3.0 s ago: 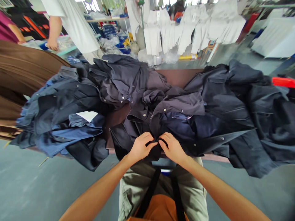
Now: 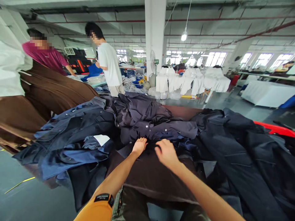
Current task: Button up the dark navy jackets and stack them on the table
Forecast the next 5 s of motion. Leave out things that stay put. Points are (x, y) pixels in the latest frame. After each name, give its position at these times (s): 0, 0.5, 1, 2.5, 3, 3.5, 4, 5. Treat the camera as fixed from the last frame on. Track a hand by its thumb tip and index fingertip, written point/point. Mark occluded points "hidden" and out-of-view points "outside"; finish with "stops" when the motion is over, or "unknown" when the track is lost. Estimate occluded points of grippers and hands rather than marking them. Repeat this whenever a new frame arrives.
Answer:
dark navy jacket with silver snaps: (157, 134) (157, 132) (158, 135) (162, 147) (162, 149) (162, 150) (162, 149) (161, 151)
left hand: (146, 142)/(146, 142) (146, 143)/(146, 144) (147, 147)/(145, 148) (149, 144)/(150, 142) (149, 168)/(152, 162) (137, 166)/(140, 164) (137, 164)/(137, 159) (120, 161)/(119, 160)

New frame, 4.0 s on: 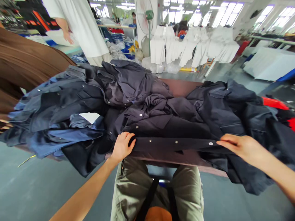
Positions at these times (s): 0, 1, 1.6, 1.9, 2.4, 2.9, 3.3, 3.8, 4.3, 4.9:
left hand: (134, 140)/(134, 136) (115, 138)/(115, 137) (152, 137)/(155, 134) (152, 133)/(156, 131) (156, 144)/(157, 143) (155, 141)/(157, 137) (155, 138)/(157, 137) (154, 144)/(155, 144) (154, 145)/(155, 144) (151, 151)/(155, 145)
right hand: (216, 142)/(220, 142) (178, 151)/(173, 148) (158, 163)/(154, 153) (157, 152)/(155, 144) (161, 153)/(158, 146) (164, 152)/(160, 146) (166, 152)/(161, 148) (158, 158)/(155, 150) (160, 155)/(155, 152) (156, 156)/(154, 144)

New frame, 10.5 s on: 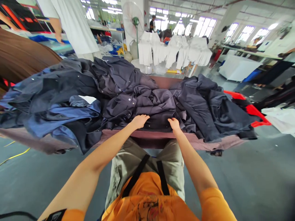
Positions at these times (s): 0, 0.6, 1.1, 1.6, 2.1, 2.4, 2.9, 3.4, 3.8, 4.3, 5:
dark navy jacket with silver snaps: (147, 109) (146, 111) (147, 110) (145, 111) stops
left hand: (143, 122)/(149, 119) (152, 129)/(156, 125) (149, 121)/(152, 118) (142, 122)/(142, 120) (141, 121)/(136, 123) (137, 116)/(135, 120) (136, 114)/(136, 118) (136, 121)/(136, 123) (138, 121)/(134, 125) (138, 122)/(134, 127) (144, 114)/(141, 120)

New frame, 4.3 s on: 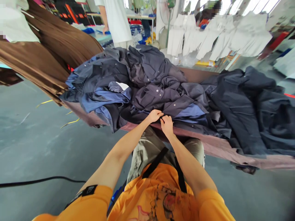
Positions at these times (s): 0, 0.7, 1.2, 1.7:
dark navy jacket with silver snaps: (168, 104) (171, 103) (174, 101) (171, 100)
left hand: (163, 114)/(158, 117) (173, 107)/(167, 112) (175, 105)/(174, 108) (151, 101)/(152, 98)
right hand: (162, 119)/(160, 122) (157, 123)/(156, 125) (184, 122)/(183, 119) (193, 114)/(191, 113)

